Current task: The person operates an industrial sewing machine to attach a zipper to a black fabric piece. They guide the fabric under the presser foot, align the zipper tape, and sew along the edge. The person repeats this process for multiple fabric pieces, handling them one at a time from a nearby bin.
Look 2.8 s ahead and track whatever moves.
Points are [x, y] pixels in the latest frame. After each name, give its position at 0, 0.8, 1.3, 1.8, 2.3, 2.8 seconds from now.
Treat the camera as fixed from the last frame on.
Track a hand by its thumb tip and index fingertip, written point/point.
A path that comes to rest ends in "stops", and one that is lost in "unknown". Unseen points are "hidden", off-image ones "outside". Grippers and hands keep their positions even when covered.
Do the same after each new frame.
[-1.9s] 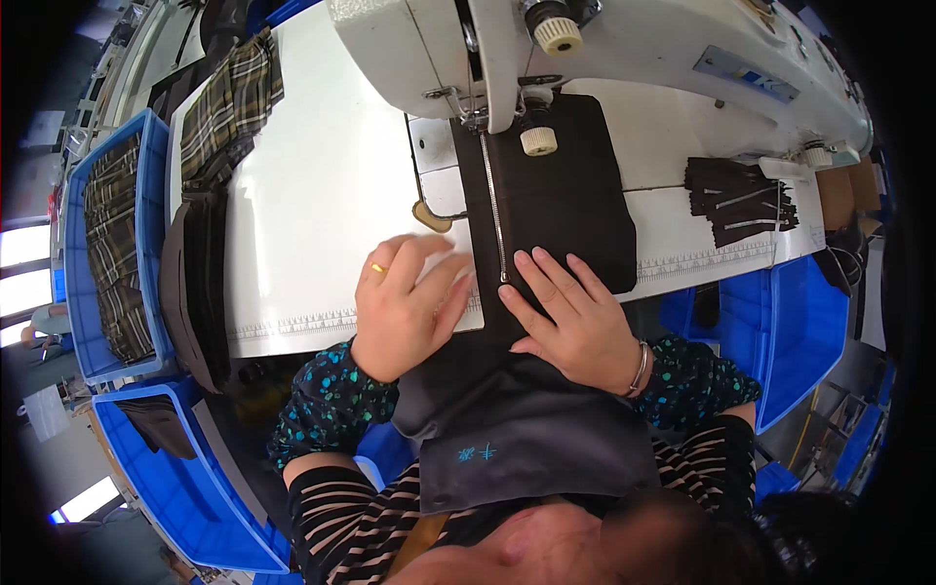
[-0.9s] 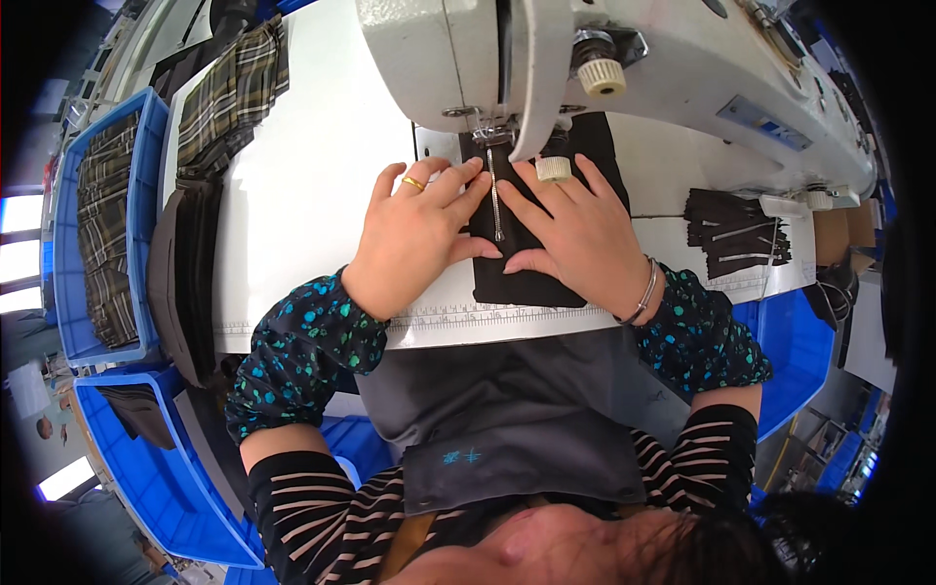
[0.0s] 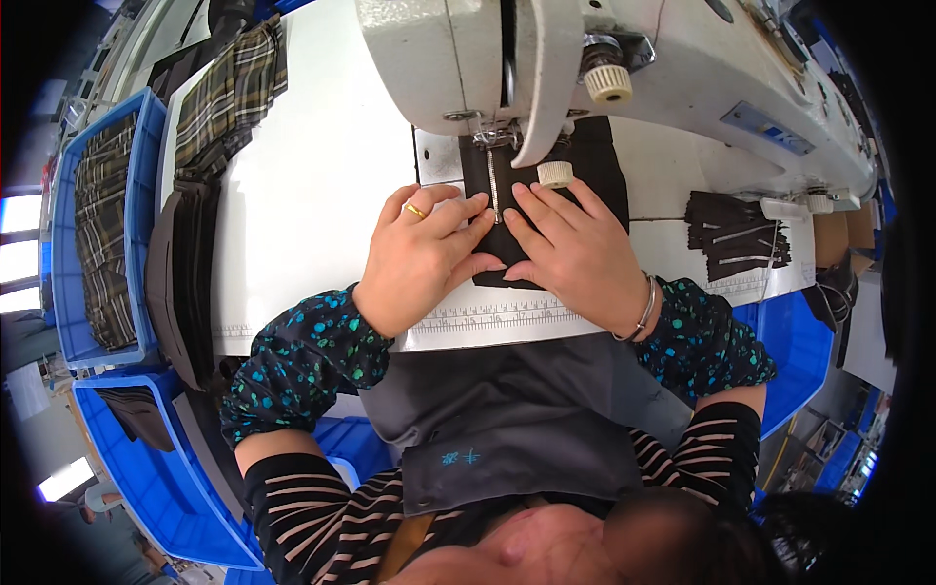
black fabric panel with zipper: [541, 183] [525, 181] [527, 183] [529, 188] [538, 183] [518, 189]
left hand: [486, 267]/[488, 214] [490, 208]/[483, 172] [493, 210]/[488, 164] [498, 217]/[493, 166] [500, 220]/[498, 167] [496, 219]/[491, 176]
right hand: [515, 278]/[514, 213] [512, 225]/[511, 161] [514, 208]/[527, 174] [530, 176]/[520, 156] [569, 149]/[560, 152] [527, 202]/[509, 171]

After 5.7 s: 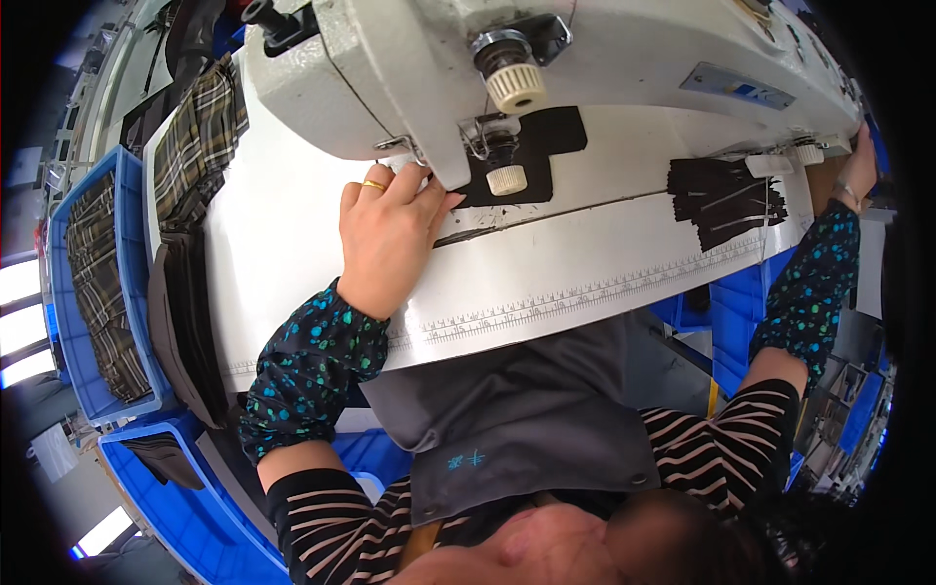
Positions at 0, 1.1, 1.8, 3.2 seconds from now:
black fabric panel with zipper: [519, 158] [540, 186] [528, 199] [534, 188]
left hand: [447, 198]/[436, 180] [464, 226]/[447, 183] [468, 240]/[443, 179] [461, 226]/[439, 167]

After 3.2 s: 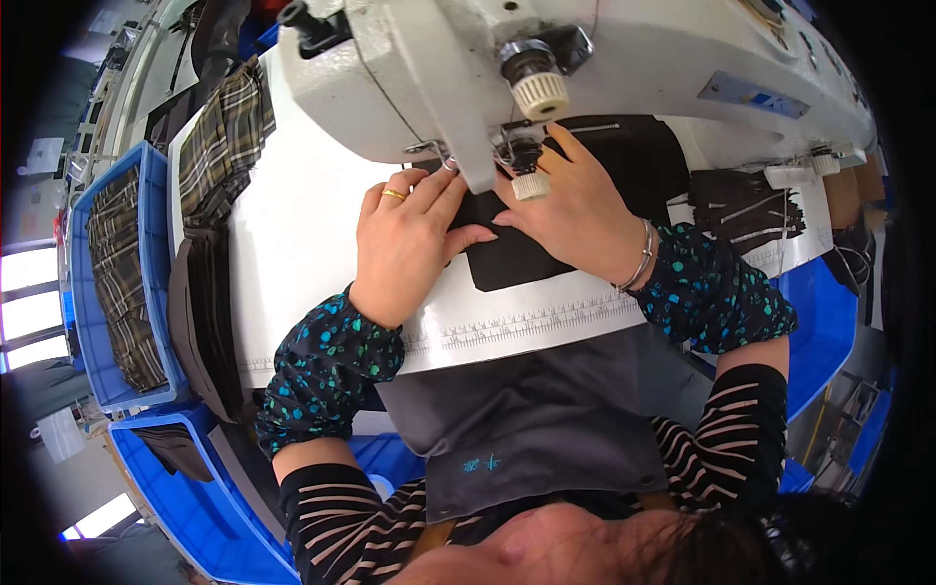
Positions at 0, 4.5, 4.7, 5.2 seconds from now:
black fabric panel with zipper: [553, 197] [564, 197] [583, 194] [558, 204]

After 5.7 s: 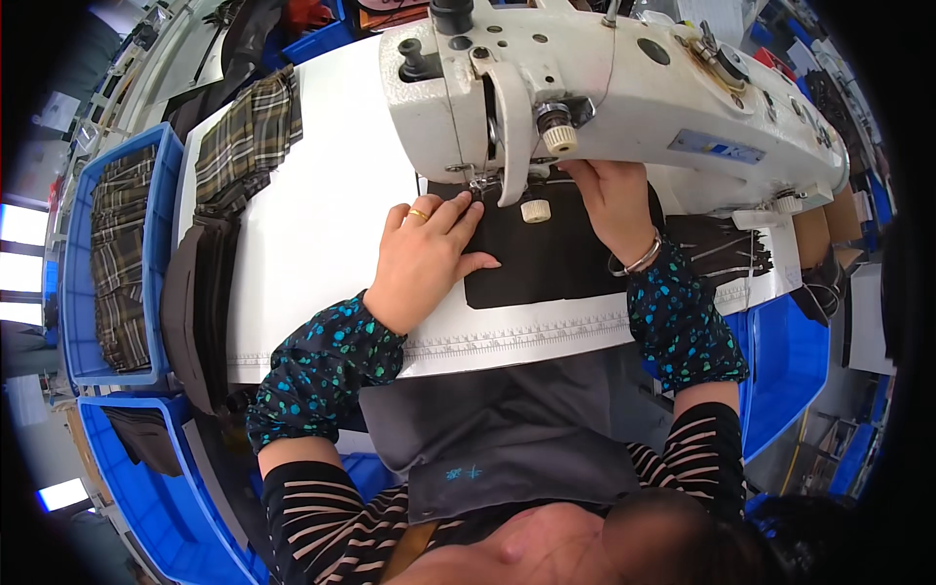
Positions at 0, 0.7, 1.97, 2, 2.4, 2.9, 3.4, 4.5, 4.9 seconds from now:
black fabric panel with zipper: [547, 240] [556, 230] [524, 335] [520, 334] [523, 333] [528, 333] [525, 329] [522, 333] [519, 336]
red-handled scissors: hidden hidden hidden hidden hidden hidden [610, 483] [485, 232] [478, 234]
left hand: [488, 262]/[476, 204] [491, 257]/[479, 204] [470, 392]/[459, 352] [471, 389]/[461, 351] [469, 361]/[461, 340] [455, 353]/[451, 336] [456, 300]/[429, 237] [463, 295]/[449, 279] [450, 290]/[447, 284]
right hand: [552, 161]/[553, 149] [798, 201]/[799, 197] [842, 157]/[842, 155] [838, 176]/[839, 175] [664, 328]/[667, 321] [642, 401]/[652, 392] [608, 464]/[597, 469] [513, 242]/[505, 229] [505, 237]/[498, 228]

